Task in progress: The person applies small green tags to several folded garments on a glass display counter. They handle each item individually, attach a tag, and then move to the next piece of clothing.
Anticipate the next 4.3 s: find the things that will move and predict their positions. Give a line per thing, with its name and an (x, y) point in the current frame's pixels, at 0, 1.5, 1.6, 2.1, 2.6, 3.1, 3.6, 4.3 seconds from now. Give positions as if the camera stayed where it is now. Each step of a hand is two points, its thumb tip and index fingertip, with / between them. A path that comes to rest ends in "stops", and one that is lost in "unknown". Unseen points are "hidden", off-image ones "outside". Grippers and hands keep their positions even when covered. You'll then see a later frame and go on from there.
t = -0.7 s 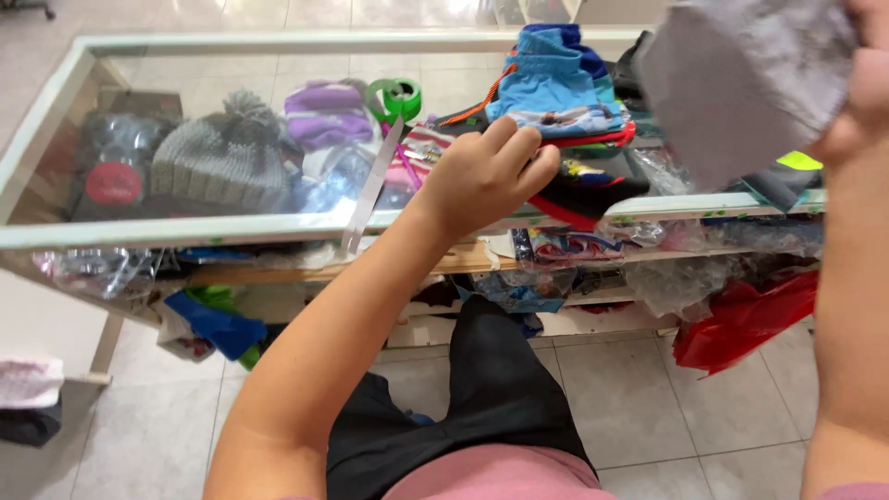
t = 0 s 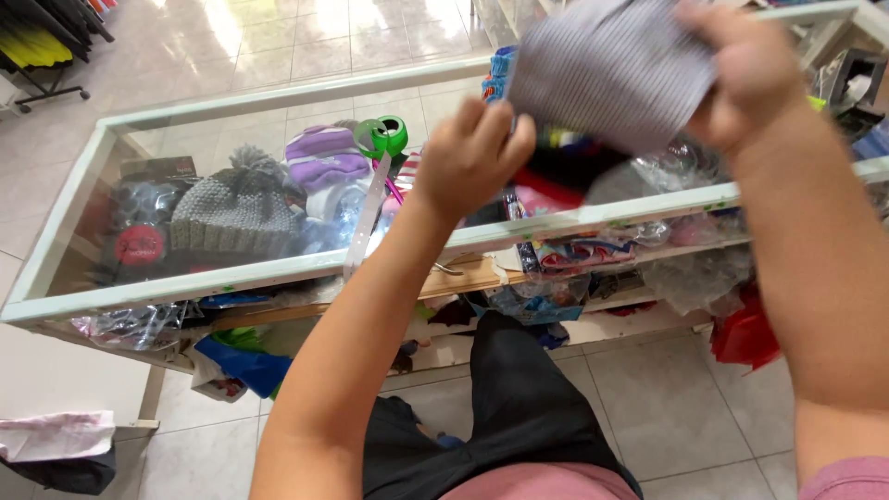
gray checkered shorts: (611, 76) (540, 172) (541, 172) (526, 180) (547, 180) (592, 245) (573, 392) (598, 366)
black shorts with red trim: (567, 167) (511, 219) (509, 219) (509, 132) (527, 129) (571, 189) (562, 319) (623, 328)
left hand: (504, 121)/(522, 131) (501, 191)/(507, 142) (497, 184)/(505, 145) (481, 179)/(494, 157) (520, 233)/(520, 203) (558, 270)/(561, 262) (547, 363)/(529, 315) (573, 340)/(578, 301)
right hand: (685, 7)/(652, 6) (548, 152)/(545, 118) (545, 150)/(544, 117) (530, 171)/(545, 129) (562, 237)/(578, 221) (662, 236)/(592, 246) (614, 344)/(530, 363) (649, 337)/(582, 341)

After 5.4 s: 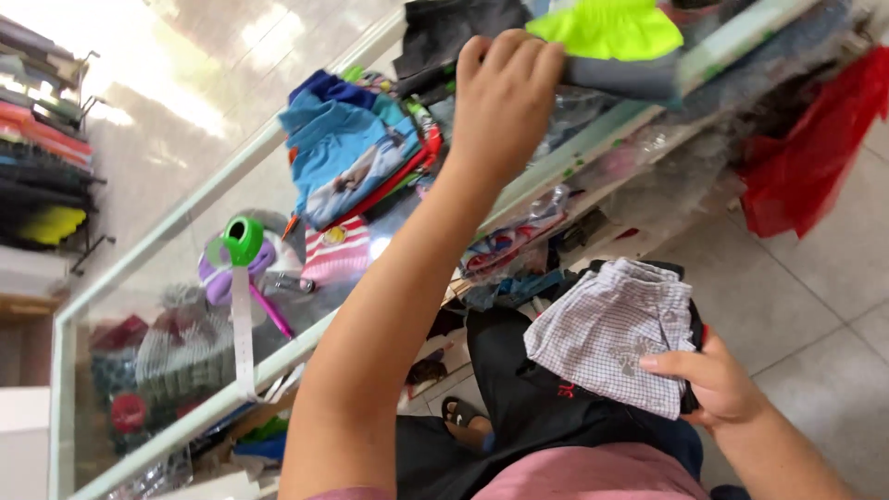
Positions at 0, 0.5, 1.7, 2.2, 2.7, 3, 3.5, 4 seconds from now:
gray checkered shorts: (615, 336) (602, 375) (522, 112) (456, 8) (452, 6) (453, 8) (459, 13) (499, 85)
black shorts with red trim: (681, 319) (656, 388) (518, 196) (467, 61) (463, 60) (459, 55) (467, 59) (514, 147)
neon yellow and gray shorts: (611, 49) (579, 294) (327, 137) (328, 136) (324, 135) stops
left hand: (551, 70)/(558, 62) (542, 326)/(552, 315) (356, 196)/(330, 170) (355, 195)/(331, 169) (355, 197)/(328, 172) (356, 198)/(327, 172) (370, 197)/(326, 172) (368, 197)/(327, 172)
right hand: (644, 359)/(632, 314) (617, 341)/(609, 302) (569, 127)/(571, 94) (490, 9)/outside outside outside (472, 3)/outside (520, 45)/(518, 32)

